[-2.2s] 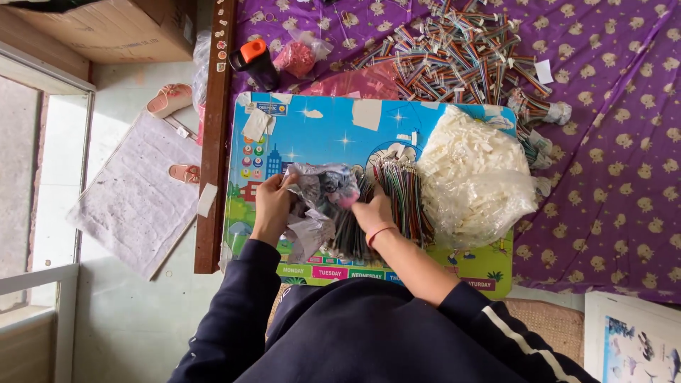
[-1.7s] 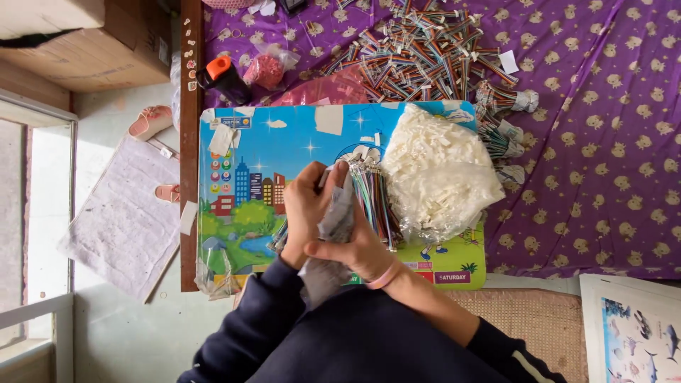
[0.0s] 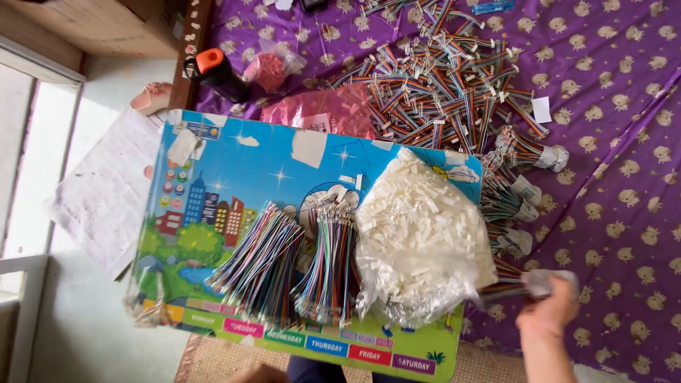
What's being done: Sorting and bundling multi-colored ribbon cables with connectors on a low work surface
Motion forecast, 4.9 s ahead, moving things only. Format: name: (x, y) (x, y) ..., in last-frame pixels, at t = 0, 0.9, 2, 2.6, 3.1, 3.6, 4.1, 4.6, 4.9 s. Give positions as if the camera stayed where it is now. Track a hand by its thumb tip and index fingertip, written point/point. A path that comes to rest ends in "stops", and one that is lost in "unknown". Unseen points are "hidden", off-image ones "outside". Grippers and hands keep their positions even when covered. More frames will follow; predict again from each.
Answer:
bundle of multicolored ribbon cables: (511, 285) outside outside outside outside (100, 306) (47, 347) stops
gray-white paper wrapper: (543, 283) (373, 302) (301, 327) (297, 257) (329, 234) (558, 323) hidden hidden hidden
left hand: (291, 370)/(287, 381) (343, 305)/(358, 287) (339, 185)/(351, 177) (295, 310)/(324, 275) (206, 333)/(250, 284) (221, 257)/(201, 201) (204, 155)/(184, 118) outside (150, 88)/(174, 103)
right hand: (549, 277)/(554, 273) (387, 289)/(383, 251) (264, 325)/(296, 287) (290, 276)/(312, 241) (348, 210)/(346, 215) (598, 322)/(600, 315) (416, 296)/(425, 277) outside outside

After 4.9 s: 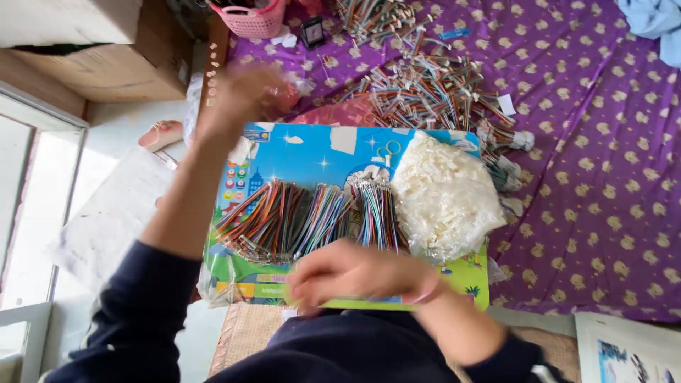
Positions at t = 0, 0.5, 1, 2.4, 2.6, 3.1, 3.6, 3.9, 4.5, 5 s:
bundle of multicolored ribbon cables: (266, 221) (266, 221) (289, 211) stops
multicolored ribbon cable: hidden hidden (250, 201) (354, 180) (348, 187) (352, 198) (364, 235) (357, 234) (348, 237) (356, 237)
handful of white connectors: hidden hidden (469, 196) (393, 222) (391, 225) (394, 235) (423, 200) (424, 210) (415, 209) (409, 220)
left hand: (282, 75)/(288, 89) (362, 219)/(356, 197) (310, 225)/(281, 214) (365, 216)/(360, 232) (367, 204)/(371, 212) (362, 185)/(367, 191) (394, 205)/(391, 214) (390, 211)/(389, 216) (382, 209)/(380, 218) (387, 219)/(389, 227)
right hand: (297, 298)/(295, 305) (407, 212)/(428, 182) (461, 176)/(460, 183) (366, 222)/(364, 227) (363, 226)/(367, 234) (365, 241)/(368, 247) (390, 191)/(381, 196) (397, 195)/(383, 200) (389, 192)/(381, 200) (395, 198)/(385, 188)

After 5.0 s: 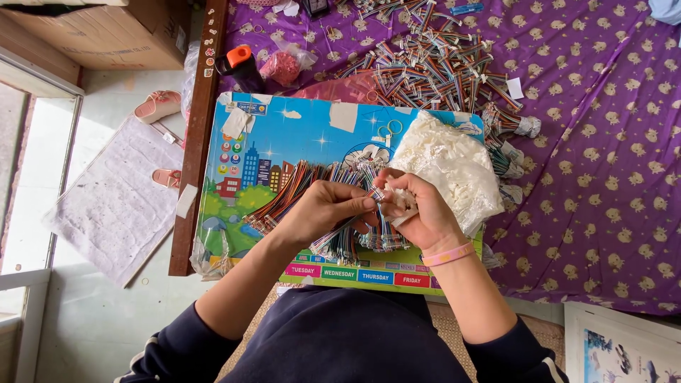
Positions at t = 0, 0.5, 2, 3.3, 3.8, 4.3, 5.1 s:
multicolored ribbon cable: (346, 221) (341, 221) (329, 214) (346, 204) (349, 209) (350, 213) (344, 201)
handful of white connectors: (402, 205) (406, 206) (420, 207) (412, 207) stops
left hand: (378, 204)/(380, 212) (375, 205)/(376, 212) (364, 212)/(363, 217) (359, 212)/(357, 218) (364, 219)/(361, 224) (361, 221)/(358, 228) (363, 204)/(358, 225)
right hand: (389, 182)/(380, 171) (383, 190)/(377, 190) (383, 209)/(378, 199) (378, 202)/(373, 196) (378, 208)/(375, 201) (368, 214)/(368, 207) (372, 203)/(371, 196)

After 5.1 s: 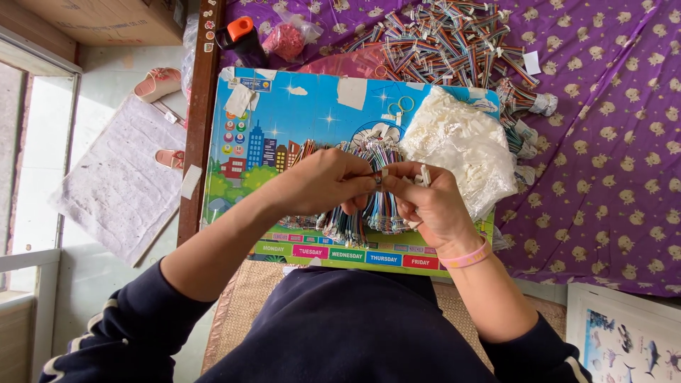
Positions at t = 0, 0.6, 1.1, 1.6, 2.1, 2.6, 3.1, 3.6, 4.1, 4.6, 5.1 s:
multicolored ribbon cable: (356, 179) (353, 171) (292, 137) (278, 131) stops
multicolored ribbon cable: hidden hidden hidden hidden (358, 146) (377, 135) (356, 165) (363, 210) (355, 194) (349, 217) (341, 205)
handful of white connectors: (420, 186) (421, 185) (414, 192) (414, 190) (392, 218) (390, 213) (395, 213) (421, 188) (415, 186) (409, 203) (419, 213)
left hand: (374, 183)/(369, 205) (380, 176)/(379, 156) (331, 129)/(329, 130) (337, 196)/(320, 200) (357, 167)/(378, 178) (381, 184)/(383, 199) (357, 118)/(364, 129) (401, 175)/(402, 181) (386, 164)/(386, 173) (393, 195)/(391, 202) (387, 191)/(385, 197)
right hand: (383, 181)/(382, 175) (387, 168)/(384, 165) (404, 150)/(394, 159) (403, 154)/(389, 153) (366, 198)/(365, 202) (368, 199)/(365, 207) (372, 215)/(367, 220) (396, 149)/(389, 160) (407, 140)/(380, 148) (395, 161)/(384, 163) (391, 191)/(376, 183)

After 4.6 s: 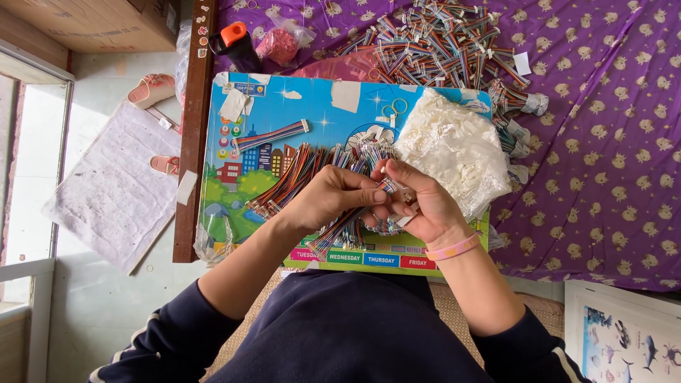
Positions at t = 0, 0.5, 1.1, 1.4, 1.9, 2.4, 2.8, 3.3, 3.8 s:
multicolored ribbon cable: (346, 221) (338, 210) (324, 210) (324, 211) (322, 209) (321, 211) (319, 223) (327, 212) (359, 190)
handful of white connectors: (404, 206) (414, 216) (422, 214) (422, 216) (423, 217) (422, 216) (414, 220) hidden hidden
left hand: (388, 199)/(387, 206) (382, 195)/(380, 201) (371, 207)/(373, 209) (372, 210)/(372, 212) (374, 209)/(374, 213) (373, 209)/(373, 213) (376, 214)/(371, 222) (370, 208)/(367, 222) (370, 194)/(366, 212)
right hand: (390, 165)/(379, 167) (387, 195)/(372, 187) (394, 195)/(381, 185) (394, 196)/(382, 189) (393, 199)/(384, 192) (388, 200)/(382, 192) (379, 209)/(375, 201) (379, 207)/(376, 198) (381, 191)/(378, 183)

